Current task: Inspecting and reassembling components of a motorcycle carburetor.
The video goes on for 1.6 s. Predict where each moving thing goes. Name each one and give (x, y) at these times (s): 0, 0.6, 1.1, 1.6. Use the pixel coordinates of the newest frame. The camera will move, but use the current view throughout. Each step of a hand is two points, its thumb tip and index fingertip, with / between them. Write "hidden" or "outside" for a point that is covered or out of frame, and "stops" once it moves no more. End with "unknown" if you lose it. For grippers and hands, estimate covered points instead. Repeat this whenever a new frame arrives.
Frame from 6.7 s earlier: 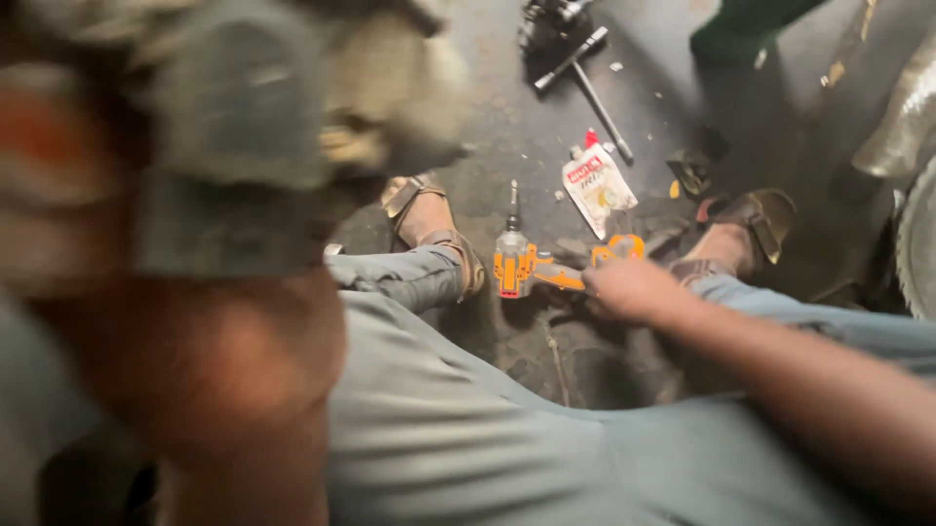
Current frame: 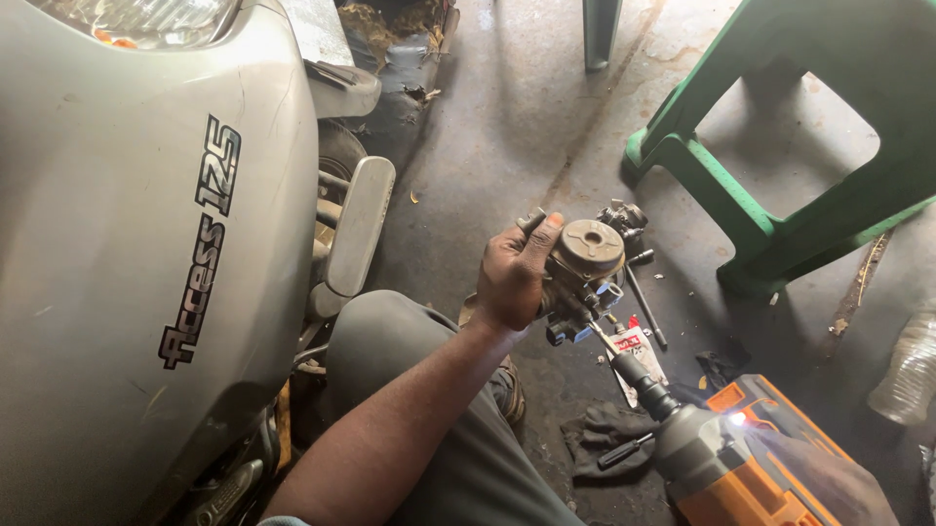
metal carburetor with round cap: (582, 275) (578, 284) (573, 291) (573, 294)
left hand: (550, 218)/(570, 238) (558, 227)/(573, 239) (561, 233)/(569, 245) (563, 238)/(568, 256)

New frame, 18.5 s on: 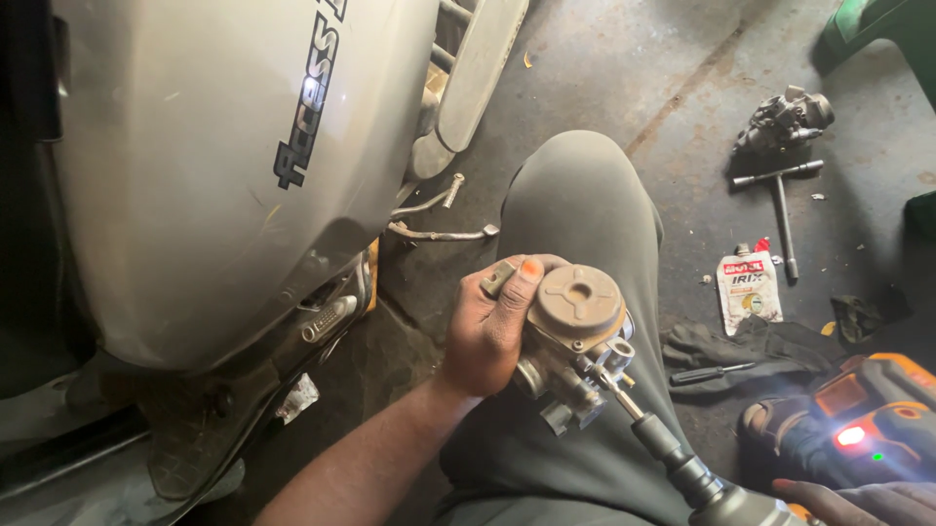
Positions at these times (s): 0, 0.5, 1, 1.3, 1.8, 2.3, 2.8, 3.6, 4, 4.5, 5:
metal carburetor with round cap: (572, 336) (580, 341) (542, 327) (564, 327) (578, 323) (581, 347) (587, 358) (641, 417) (627, 423) (630, 437) (633, 439)
orange cordless impact driver: hidden hidden (798, 290) (755, 288) (731, 304) stops
left hand: (532, 264)/(572, 274) (539, 267)/(578, 278) (494, 266)/(530, 266) (509, 259)/(552, 267) (526, 259)/(569, 265) (528, 279)/(569, 284) (530, 289)/(569, 290) (615, 365)/(624, 330) (616, 366)/(629, 357) (628, 378)/(641, 366) (629, 373)/(639, 359)

